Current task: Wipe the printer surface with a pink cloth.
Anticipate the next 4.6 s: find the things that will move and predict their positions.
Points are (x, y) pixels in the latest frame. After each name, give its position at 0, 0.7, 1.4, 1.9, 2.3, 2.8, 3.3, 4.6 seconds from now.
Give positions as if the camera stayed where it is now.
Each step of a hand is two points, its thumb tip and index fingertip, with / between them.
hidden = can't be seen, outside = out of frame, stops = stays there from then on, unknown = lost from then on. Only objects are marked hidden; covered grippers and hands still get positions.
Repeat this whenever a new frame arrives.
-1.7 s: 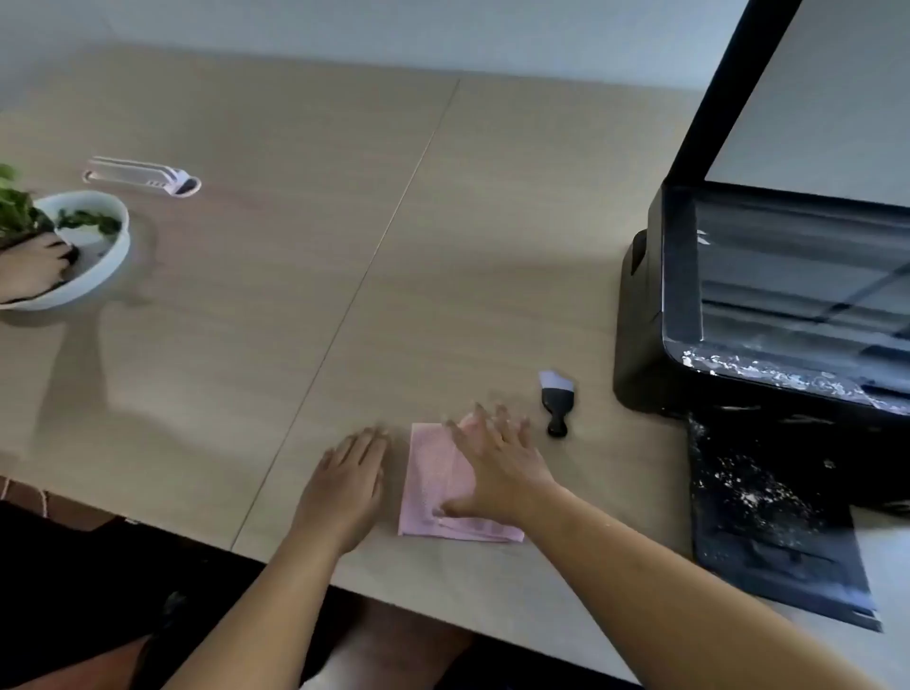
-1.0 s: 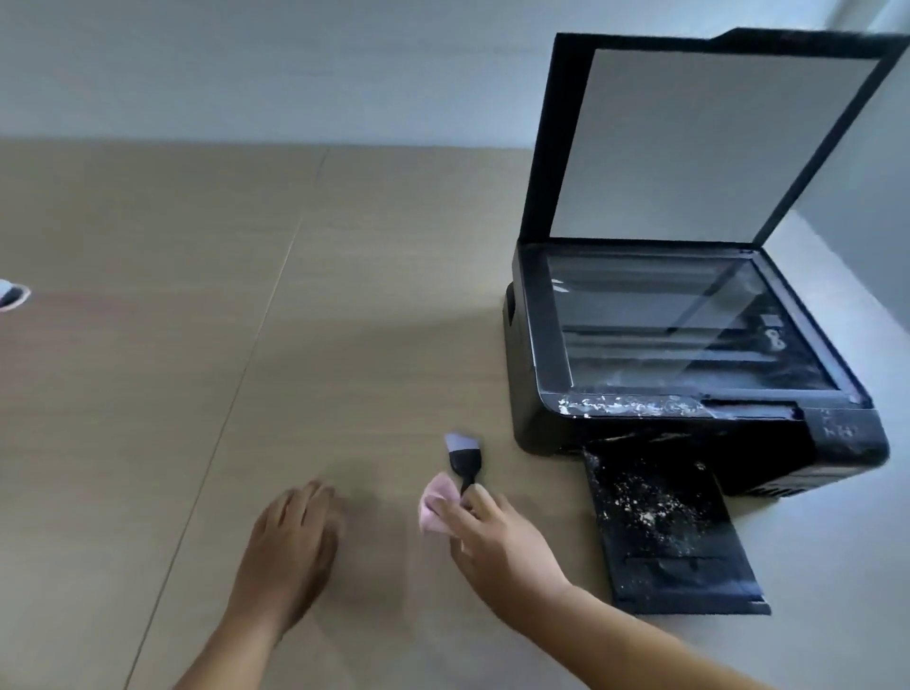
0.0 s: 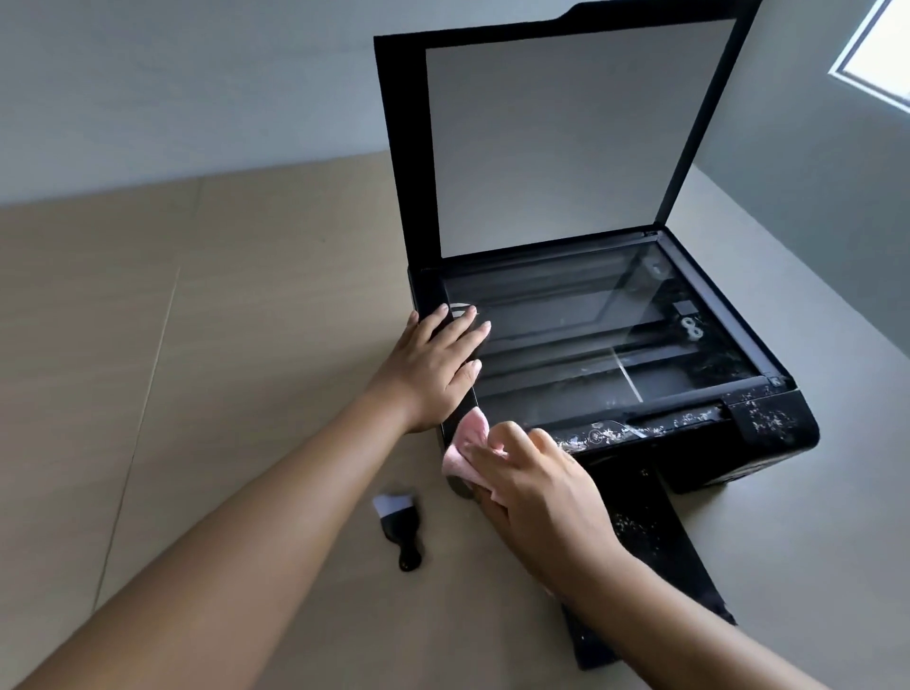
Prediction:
pink cloth: (466, 447) (544, 450) (583, 501) (575, 491) (575, 478) (583, 514) (608, 501) (545, 558)
right hand: (479, 482)/(468, 439) (529, 467)/(535, 447) (565, 441)/(566, 437) (545, 438)/(545, 432) (533, 410)/(527, 416) (562, 444)/(551, 442) (585, 470)/(574, 461) (501, 461)/(501, 449)

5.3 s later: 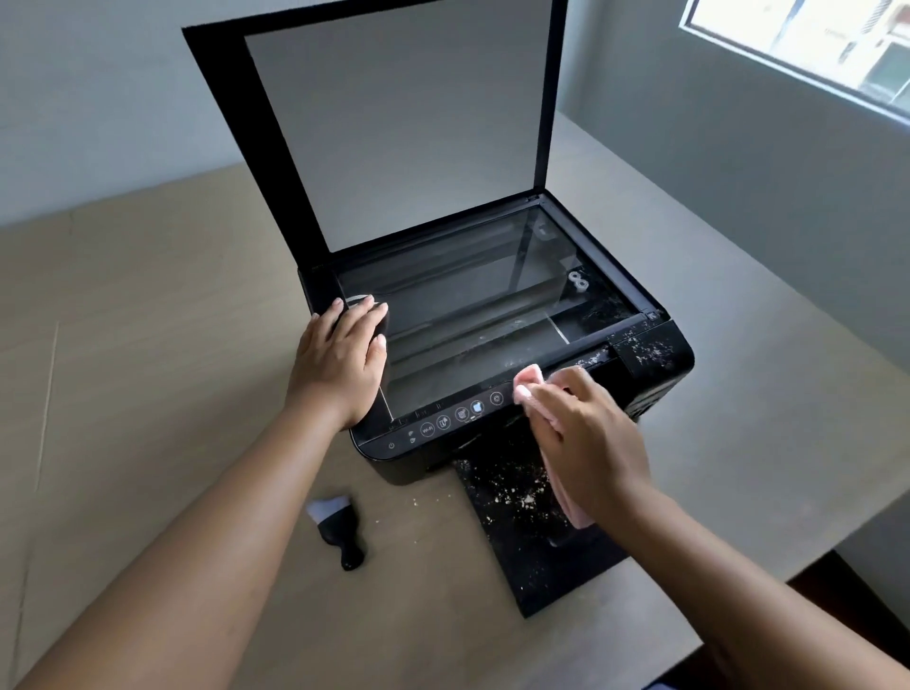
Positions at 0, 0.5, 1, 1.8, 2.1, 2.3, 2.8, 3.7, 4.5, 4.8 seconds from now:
pink cloth: (547, 448) (589, 440) (647, 409) (611, 353) (610, 326) (622, 321) (604, 349) (616, 350) (635, 354) (626, 369)
left hand: (375, 335)/(380, 303) (418, 341)/(392, 305) stops
right hand: (529, 404)/(523, 398) (558, 393)/(552, 386) (616, 375)/(602, 369) (619, 377)/(604, 346) (614, 331)/(603, 311) (619, 336)/(629, 286) (611, 378)/(618, 292) (617, 353)/(590, 328) (626, 362)/(614, 340) (603, 369)/(590, 359)

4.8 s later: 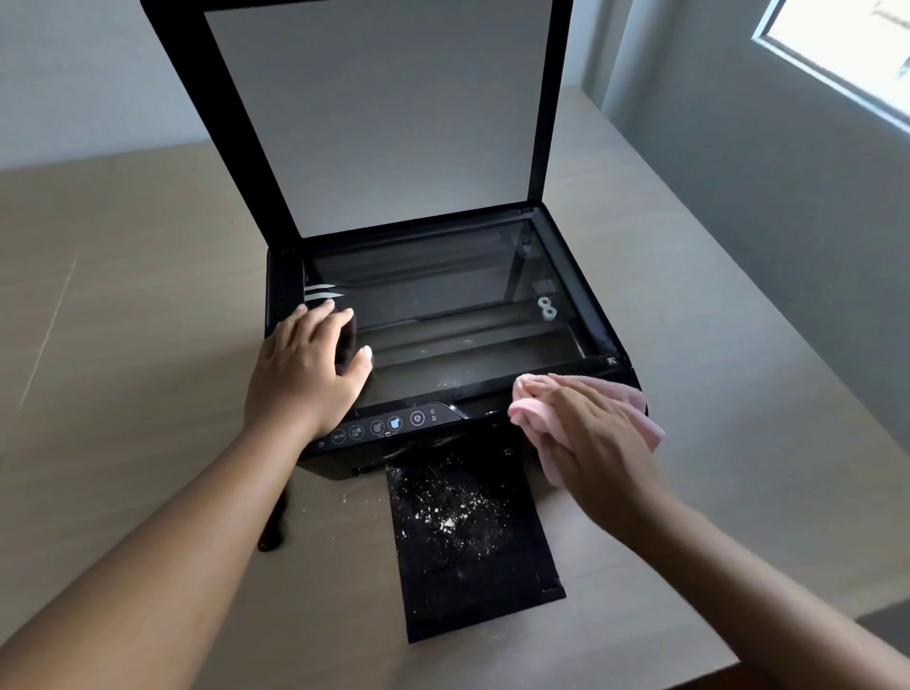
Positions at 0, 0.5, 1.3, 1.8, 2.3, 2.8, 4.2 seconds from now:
pink cloth: (555, 417) (478, 435) (513, 369) (450, 339) (405, 374) (432, 369) (591, 360)
right hand: (525, 413)/(526, 397) (462, 447)/(464, 425) (513, 319)/(505, 309) (426, 359)/(436, 304) (416, 385)/(396, 377) (438, 361)/(411, 343) (637, 395)/(585, 372)

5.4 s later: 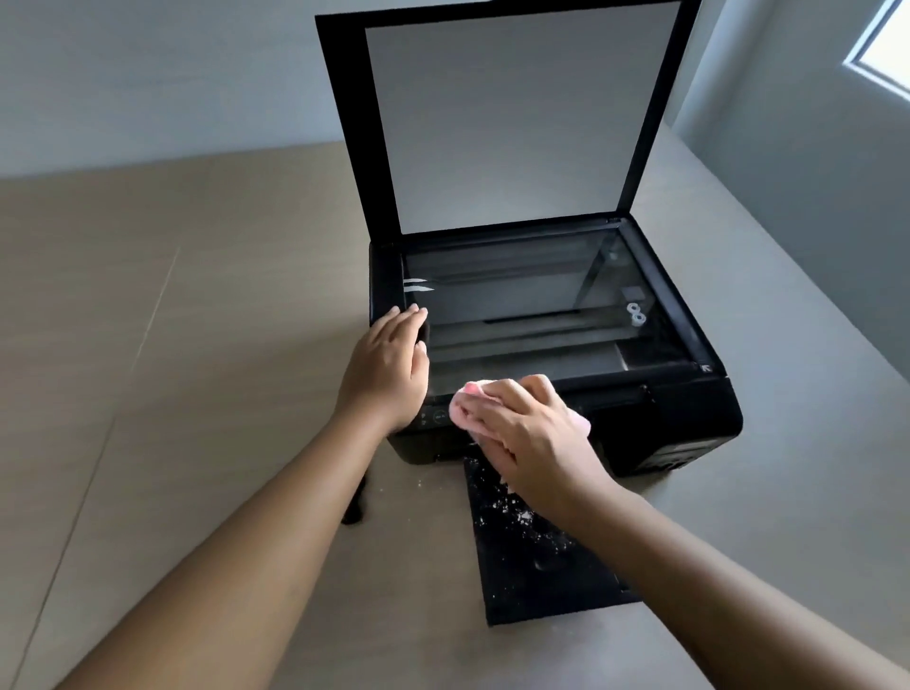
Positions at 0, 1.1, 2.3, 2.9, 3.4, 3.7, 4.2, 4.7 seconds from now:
pink cloth: (481, 410) (420, 396) (393, 419) (404, 469) (508, 406) (547, 401) (660, 386) (691, 366)
left hand: (415, 341)/(418, 311) (398, 333)/(405, 294) (402, 300)/(412, 266) (422, 308)/(412, 268) (450, 324)/(426, 285) (474, 327)/(435, 287) stops
right hand: (472, 428)/(456, 403) (418, 416)/(407, 384) (395, 426)/(388, 386) (393, 461)/(374, 424) (521, 411)/(496, 391) (568, 415)/(530, 395) (645, 433)/(619, 400) (700, 393)/(669, 375)

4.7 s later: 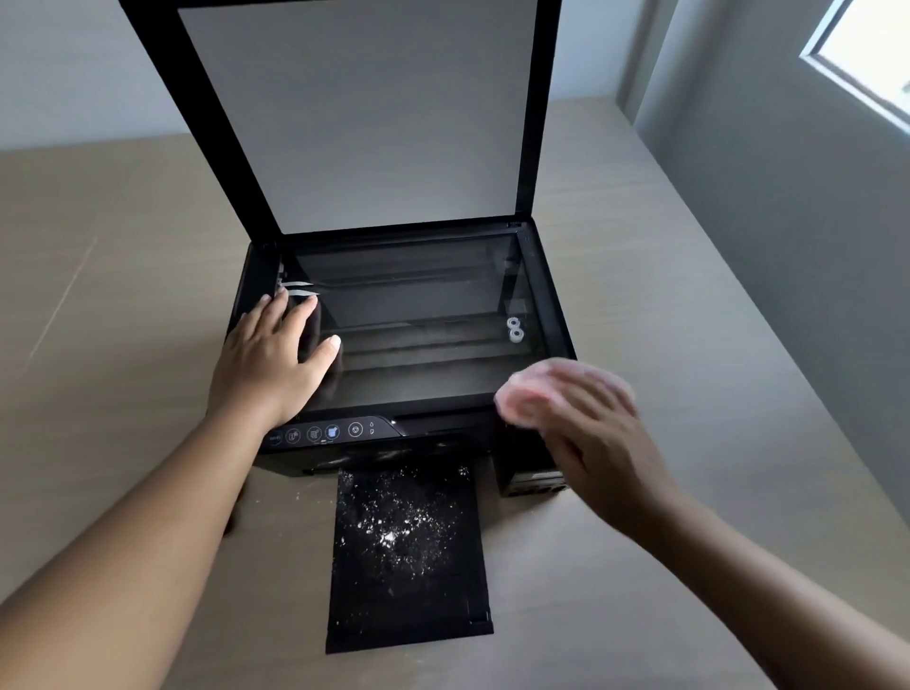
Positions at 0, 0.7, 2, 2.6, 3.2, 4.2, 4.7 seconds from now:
pink cloth: (543, 393) (508, 377) (483, 415) (447, 430) (455, 430) (370, 453) (389, 451)
right hand: (550, 423)/(520, 402) (511, 387)/(503, 375) (410, 455)/(394, 406) (421, 451)/(430, 396) (438, 439)/(455, 388) (441, 443)/(459, 444) (465, 453)/(467, 455)

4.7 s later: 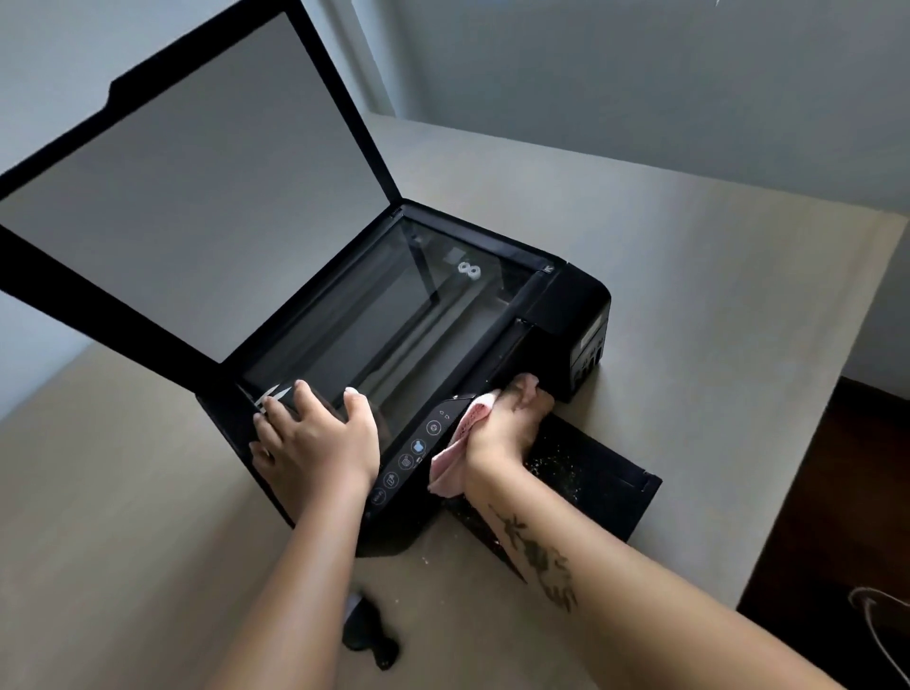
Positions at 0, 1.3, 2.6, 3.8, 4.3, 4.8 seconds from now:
pink cloth: (464, 441) (476, 423) (456, 438) (433, 473) (393, 560) (387, 602)
right hand: (520, 382)/(520, 389) (509, 388)/(531, 367) (481, 404)/(503, 369) (470, 436)/(491, 408) (430, 507)/(452, 469) (416, 525)/(408, 509)

